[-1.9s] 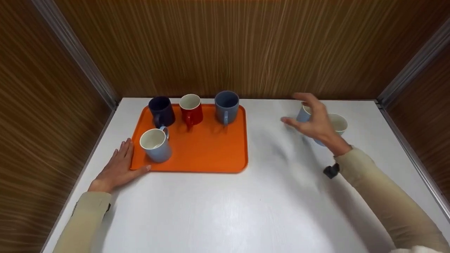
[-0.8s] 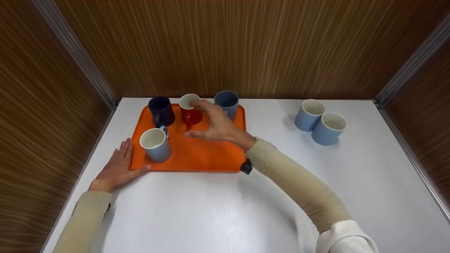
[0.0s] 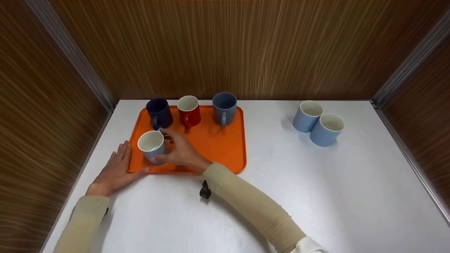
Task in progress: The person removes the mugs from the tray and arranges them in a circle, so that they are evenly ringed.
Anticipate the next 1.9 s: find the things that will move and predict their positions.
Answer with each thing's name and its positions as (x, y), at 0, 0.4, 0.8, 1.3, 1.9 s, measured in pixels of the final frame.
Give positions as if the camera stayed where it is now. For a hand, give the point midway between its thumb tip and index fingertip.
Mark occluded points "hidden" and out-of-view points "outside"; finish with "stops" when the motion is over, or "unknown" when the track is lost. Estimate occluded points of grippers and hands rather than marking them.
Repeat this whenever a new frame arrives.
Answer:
light blue mug with white interior: (153, 147) (152, 147) (153, 147) (155, 146) (176, 146)
right hand: (161, 141) (157, 144) (157, 143) (160, 143) (180, 142)

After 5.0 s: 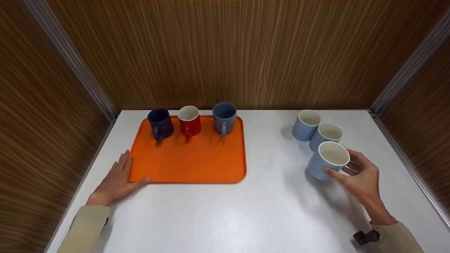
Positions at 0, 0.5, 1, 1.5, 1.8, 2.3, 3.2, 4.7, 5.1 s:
right hand: (337, 158) (345, 158) (345, 158) (340, 157) (337, 156) (339, 153) (268, 125) (225, 129) (226, 129)

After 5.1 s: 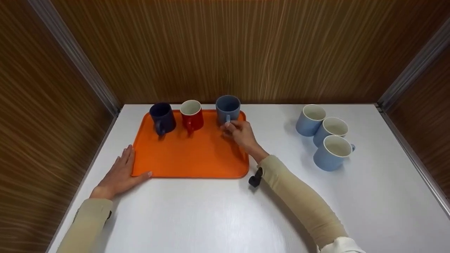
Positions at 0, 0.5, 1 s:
slate blue mug: (228, 112) (234, 111) (253, 122)
right hand: (228, 124) (241, 125) (268, 139)

